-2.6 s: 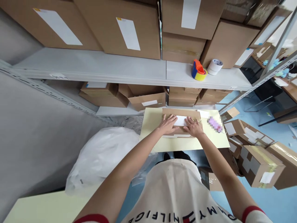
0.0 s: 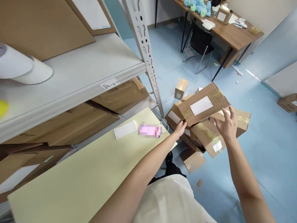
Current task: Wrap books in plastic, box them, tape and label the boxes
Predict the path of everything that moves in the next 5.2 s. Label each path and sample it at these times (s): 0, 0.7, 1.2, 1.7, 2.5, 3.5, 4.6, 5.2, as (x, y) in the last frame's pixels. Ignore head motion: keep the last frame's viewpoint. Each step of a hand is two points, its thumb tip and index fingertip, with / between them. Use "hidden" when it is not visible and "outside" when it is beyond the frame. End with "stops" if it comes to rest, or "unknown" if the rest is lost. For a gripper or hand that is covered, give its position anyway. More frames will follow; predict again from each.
taped cardboard box with white label: (203, 105) (192, 118) stops
left hand: (187, 122)/(187, 120) outside outside outside unknown
right hand: (214, 117)/(219, 108) (112, 191)/(102, 182) outside outside unknown

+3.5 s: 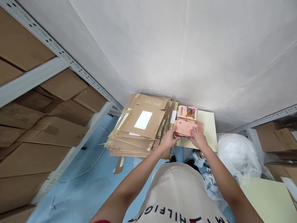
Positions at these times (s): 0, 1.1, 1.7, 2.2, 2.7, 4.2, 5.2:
small pink book with tree cover: (186, 128) (239, 157) outside outside outside outside outside
left hand: (180, 138)/(178, 127) (229, 151)/(224, 151) outside outside outside outside outside
right hand: (191, 138)/(188, 132) (245, 166)/(240, 157) outside outside outside outside outside

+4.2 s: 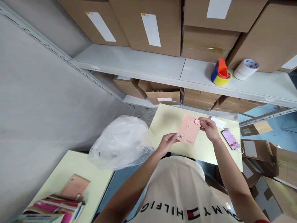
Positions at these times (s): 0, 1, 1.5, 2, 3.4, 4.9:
small pink book with tree cover: (189, 129) (190, 131) (179, 127) (167, 124) (162, 115) (165, 114)
orange and blue tape dispenser: (221, 73) (221, 73) (221, 73) (221, 73) (221, 73) (214, 139)
left hand: (178, 135)/(180, 137) (186, 135)/(185, 134) (170, 126)/(171, 129) (162, 126)/(162, 123) (162, 118)/(163, 113) (214, 142)/(210, 141)
right hand: (200, 121)/(198, 120) (194, 123)/(193, 121) (183, 127)/(183, 124) (169, 123)/(171, 123) (174, 117)/(177, 115) (212, 146)/(217, 141)

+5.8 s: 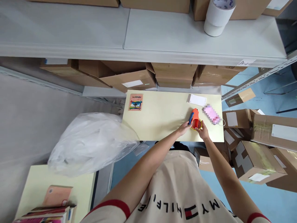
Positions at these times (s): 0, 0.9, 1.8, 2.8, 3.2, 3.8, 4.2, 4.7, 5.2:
translucent white plastic sheet: hidden hidden (79, 155) (68, 144) (119, 128) (155, 127) (161, 126) (161, 127) (152, 124)
left hand: (194, 124)/(195, 121) (112, 149)/(110, 146) (78, 166)/(80, 165) (65, 151)/(73, 144) (87, 135)/(94, 129) (132, 118)/(132, 116) (153, 129)/(151, 120) (157, 136)/(151, 121) (136, 117)/(130, 111)
right hand: (194, 127)/(201, 119) (138, 140)/(134, 136) (80, 152)/(89, 144) (84, 126)/(85, 120) (153, 115)/(156, 106) (177, 130)/(176, 123) (171, 133)/(171, 123) (169, 134)/(171, 124) (147, 117)/(151, 113)

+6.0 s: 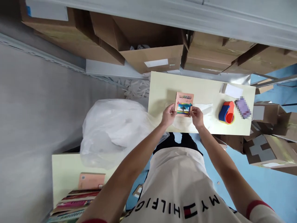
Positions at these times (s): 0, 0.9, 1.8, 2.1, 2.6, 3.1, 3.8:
small pink book with tree cover: (184, 105) (203, 116) (214, 116) (205, 115) (201, 111) (201, 115) (210, 118)
translucent white plastic sheet: (191, 120) (191, 120) (205, 115) (200, 114) (196, 111) (196, 114) (205, 117)
left hand: (175, 111)/(176, 104) (197, 126)/(199, 119) (214, 122)/(212, 118) (201, 118)/(200, 116) (197, 121)/(196, 116) (195, 120)/(193, 114) (188, 123)/(186, 114)

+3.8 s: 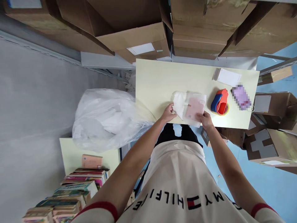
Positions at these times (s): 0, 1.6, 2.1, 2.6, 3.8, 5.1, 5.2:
small pink book with tree cover: (195, 109) (172, 101) (134, 73) (131, 66) (127, 92) hidden hidden
translucent white plastic sheet: (189, 107) (172, 100) (135, 72) (132, 65) (127, 92) hidden hidden
right hand: (196, 115)/(197, 113) (180, 114)/(183, 109) (154, 91)/(154, 87) (150, 89)/(152, 80) (157, 144)/(158, 136) outside outside

